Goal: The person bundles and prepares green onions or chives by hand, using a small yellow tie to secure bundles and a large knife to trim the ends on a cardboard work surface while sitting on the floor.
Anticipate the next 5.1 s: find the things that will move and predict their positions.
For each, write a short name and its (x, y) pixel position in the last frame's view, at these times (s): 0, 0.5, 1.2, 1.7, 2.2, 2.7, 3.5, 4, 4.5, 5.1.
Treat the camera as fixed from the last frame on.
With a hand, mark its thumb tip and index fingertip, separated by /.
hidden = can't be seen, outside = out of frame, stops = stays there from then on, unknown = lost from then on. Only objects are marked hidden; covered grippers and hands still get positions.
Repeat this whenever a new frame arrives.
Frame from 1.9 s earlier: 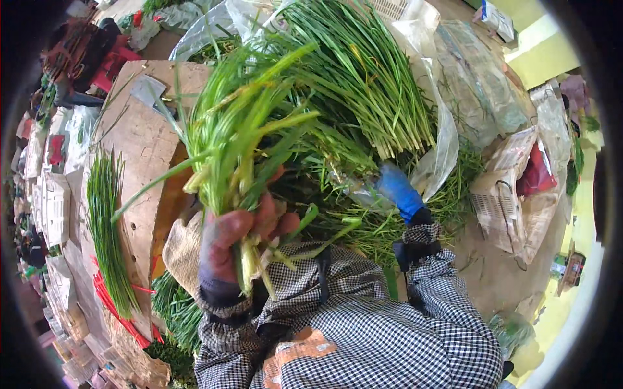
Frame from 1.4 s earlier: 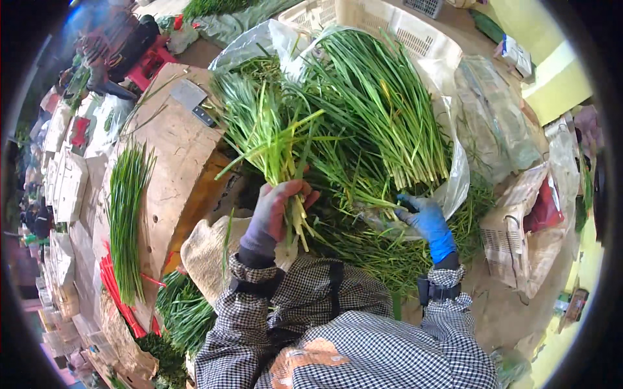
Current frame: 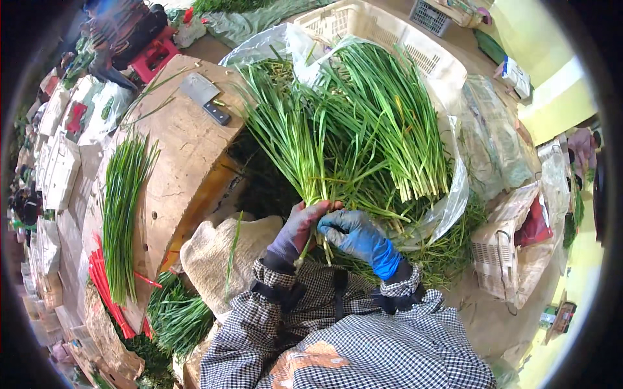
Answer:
bunch of green chives: (297, 151) (328, 140) (249, 65) (171, 173) (161, 178) (174, 170) (169, 173) (178, 187) (179, 184) (167, 187)
cleaver with black handle: (203, 96) (203, 96) (203, 96) (203, 96) (203, 94) (226, 85) (213, 123) (204, 129) (209, 126) (190, 117)
left hand: (324, 202)/(334, 201) (352, 230)/(334, 193) (273, 251)/(247, 201) (184, 191)/(161, 163) (193, 189)/(162, 150) (198, 170)/(170, 143) (195, 164)/(166, 141) (178, 165)/(174, 160) (181, 150)/(177, 146) (165, 167)/(150, 147)
right hand: (325, 232)/(323, 226) (341, 207)/(342, 189) (256, 105)/(252, 84) (188, 157)/(171, 140) (227, 126)/(223, 105) (257, 99)/(248, 84) (257, 146)/(246, 122) (251, 152)/(238, 128) (253, 156)/(244, 130) (233, 128)/(215, 113)

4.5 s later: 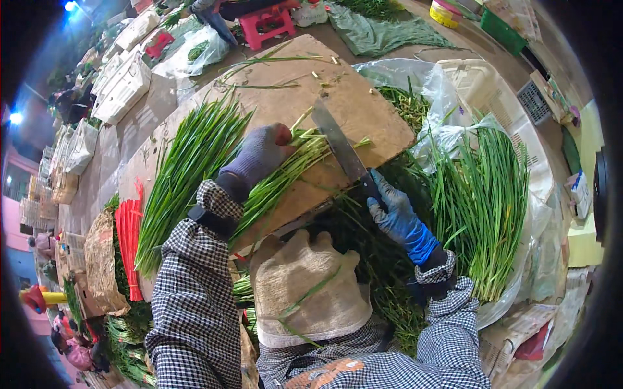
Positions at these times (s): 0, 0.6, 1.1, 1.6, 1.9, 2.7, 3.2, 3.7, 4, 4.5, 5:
bunch of green chives: (273, 185) (262, 186) (262, 188) (250, 189) (251, 185) (254, 186) (237, 198) (239, 196) (234, 196) (292, 246) (370, 243)
cleaver with black handle: (343, 148) (328, 127) (341, 124) (321, 157) (331, 166) (313, 157) (399, 97) (329, 108) stops
left hand: (291, 150)/(286, 142) (270, 165)/(256, 129) (292, 188)/(265, 133) (289, 178)/(278, 150) (289, 179)/(278, 150) (290, 179)/(282, 152) (290, 183)/(281, 152) (291, 186)/(285, 160) (281, 194)/(277, 159) (290, 265)/(277, 224) (283, 318)/(261, 279)
right hand: (372, 202)/(374, 170) (368, 165)/(356, 139) (380, 169)/(374, 139) (364, 208)/(360, 172) (362, 213)/(354, 177) (345, 199)/(339, 166) (414, 135)/(414, 113) (348, 149)/(351, 129) (312, 208)/(316, 186) (354, 187)/(348, 169) (489, 166)/(486, 129)

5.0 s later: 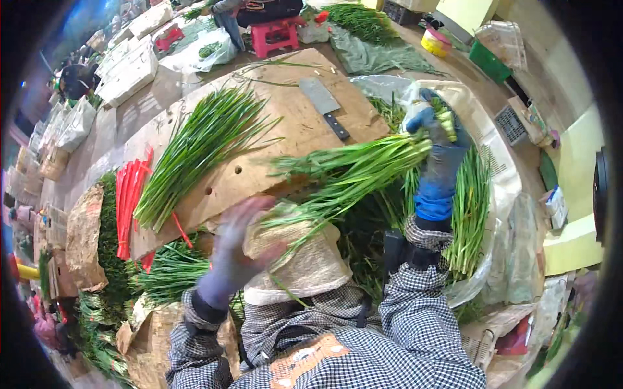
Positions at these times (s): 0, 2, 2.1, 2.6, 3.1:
bunch of green chives: (360, 170) (290, 262) (298, 265) (295, 259) (299, 257)
left hand: (284, 247)/(273, 202) (256, 266)/(259, 256) (246, 263)/(251, 252) (236, 257)/(241, 242) (239, 254)/(245, 244)
right hand: (432, 111)/(433, 97) (354, 250)/(358, 238) (380, 251)/(382, 246) (418, 317)/(424, 307) (390, 264)/(391, 260)

